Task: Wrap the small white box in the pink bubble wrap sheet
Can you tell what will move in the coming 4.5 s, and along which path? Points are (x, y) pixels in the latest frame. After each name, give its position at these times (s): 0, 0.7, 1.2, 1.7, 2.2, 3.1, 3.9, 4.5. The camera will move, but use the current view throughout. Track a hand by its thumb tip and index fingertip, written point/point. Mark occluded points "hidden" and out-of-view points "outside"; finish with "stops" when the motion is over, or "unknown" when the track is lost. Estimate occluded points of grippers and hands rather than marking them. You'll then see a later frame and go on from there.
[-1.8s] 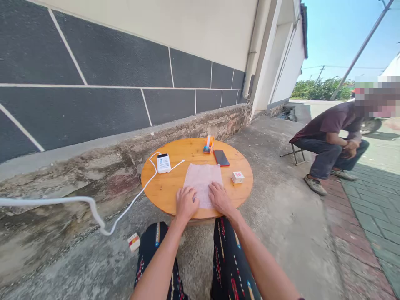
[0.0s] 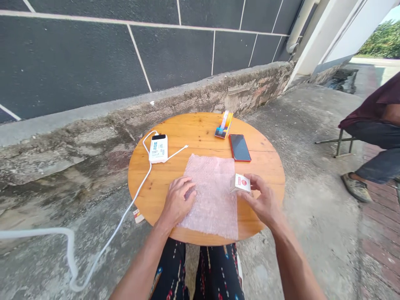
small white box with red logo: (241, 184) (207, 189) stops
pink bubble wrap sheet: (211, 193) (211, 193) (211, 193) (211, 193) (211, 193) (211, 193) (208, 178) (210, 178)
left hand: (193, 192)/(197, 186) (188, 191)/(194, 186) (189, 191)/(194, 187) (188, 191)/(194, 187) (188, 192)/(194, 187) (182, 190)/(189, 186) (199, 186)/(202, 187) (203, 184)/(201, 187)
right hand: (240, 191)/(244, 176) (207, 195)/(208, 181) (205, 197)/(208, 182) (204, 198)/(207, 185) (205, 196)/(207, 183) (210, 229)/(205, 233) (218, 184)/(215, 185) (221, 202)/(216, 200)

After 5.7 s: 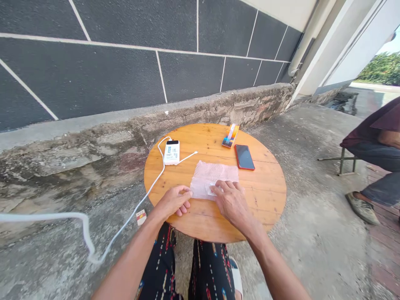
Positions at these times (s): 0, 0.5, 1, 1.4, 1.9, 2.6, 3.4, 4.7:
pink bubble wrap sheet: (214, 182) (215, 182) (215, 182) (216, 182) (220, 179) (220, 178) (223, 178) (221, 183)
left hand: (194, 193)/(192, 193) (202, 192)/(199, 195) (202, 190)/(196, 185) (206, 189)/(204, 192) (208, 190)/(207, 191) (209, 195)/(214, 197) (210, 196)/(219, 196) (210, 196)/(219, 196)
right hand: (218, 195)/(212, 190) (218, 196)/(212, 190) (219, 195)/(213, 191) (219, 196)/(212, 191) (218, 196)/(213, 192) (220, 196)/(215, 184) (221, 198)/(215, 183) (230, 193)/(234, 199)

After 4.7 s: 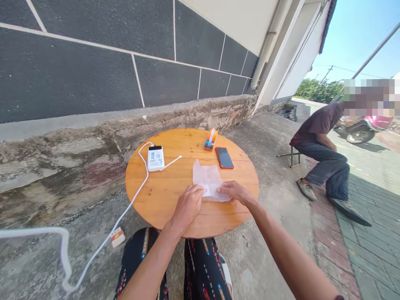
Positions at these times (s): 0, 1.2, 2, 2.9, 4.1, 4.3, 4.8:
pink bubble wrap sheet: (209, 182) (206, 179) (204, 179) (203, 177) stops
right hand: (217, 190)/(220, 195) (212, 185)/(215, 190) (207, 184)/(207, 188) (208, 194)/(201, 176) (210, 193)/(216, 181) (209, 193)/(210, 180) (207, 191)/(201, 182)

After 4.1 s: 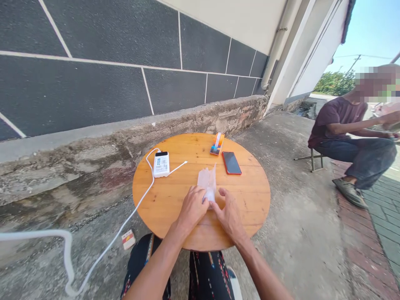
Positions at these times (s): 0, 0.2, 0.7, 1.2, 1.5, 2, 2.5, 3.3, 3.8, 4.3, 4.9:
pink bubble wrap sheet: (208, 184) (207, 184) (206, 182) (205, 184) (205, 185) (208, 189) stops
right hand: (214, 201)/(220, 189) (213, 201)/(214, 187) (210, 200)/(205, 190) (211, 199)/(206, 193) (211, 199)/(208, 191) (213, 191)/(208, 188) (208, 180)/(206, 179) (222, 183)/(214, 181) (217, 186)/(209, 182) (210, 185)/(208, 179) (215, 217)/(212, 196)

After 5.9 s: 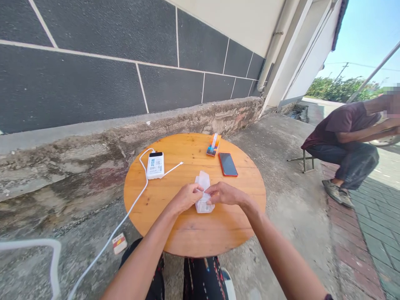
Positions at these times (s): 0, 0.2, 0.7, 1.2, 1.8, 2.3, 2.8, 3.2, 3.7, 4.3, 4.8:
small white box with red logo: (204, 205) (205, 203) (205, 199) (202, 199) (202, 199) (201, 196) (203, 188) (204, 184) (199, 205) (195, 208) (196, 210)
pink bubble wrap sheet: (203, 193) (203, 192) (203, 190) (202, 191) (201, 191) (201, 191) (202, 186) (203, 183) (199, 204) (195, 207) (196, 207)
left hand: (202, 195)/(205, 194) (202, 190)/(202, 198) (201, 199)/(204, 196) (195, 189)/(197, 186) (196, 189)/(195, 193) (196, 188)/(192, 188) (193, 181)/(195, 179) (201, 182)/(201, 177) (195, 205)/(196, 196) (191, 216)/(195, 206) (191, 216)/(195, 206)
right hand: (208, 203)/(204, 200) (208, 200)/(205, 199) (207, 194)/(205, 196) (204, 207)/(205, 199) (205, 206)/(206, 198) (205, 201)/(208, 197) (202, 186)/(202, 185) (205, 182)/(205, 180) (203, 215)/(201, 198) (203, 189)/(198, 189) (195, 188)/(192, 192)

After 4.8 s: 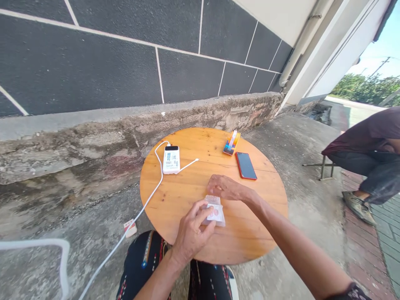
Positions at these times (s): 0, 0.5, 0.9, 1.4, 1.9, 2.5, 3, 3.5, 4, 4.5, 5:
left hand: (210, 221)/(215, 210) (209, 220)/(215, 210) (209, 221)/(215, 211) (209, 221)/(215, 211) (210, 221)/(215, 211) (209, 221)/(215, 211) (209, 220)/(214, 211) (208, 222)/(208, 205) stops
right hand: (213, 189)/(209, 193) (217, 187)/(209, 189) (214, 187)/(211, 190) (210, 188)/(215, 195) (213, 189)/(209, 186) (215, 192)/(213, 188) (216, 199)/(212, 196) (218, 210)/(211, 210) (233, 241)/(213, 232) (222, 217)/(222, 197) (218, 226)/(221, 201)

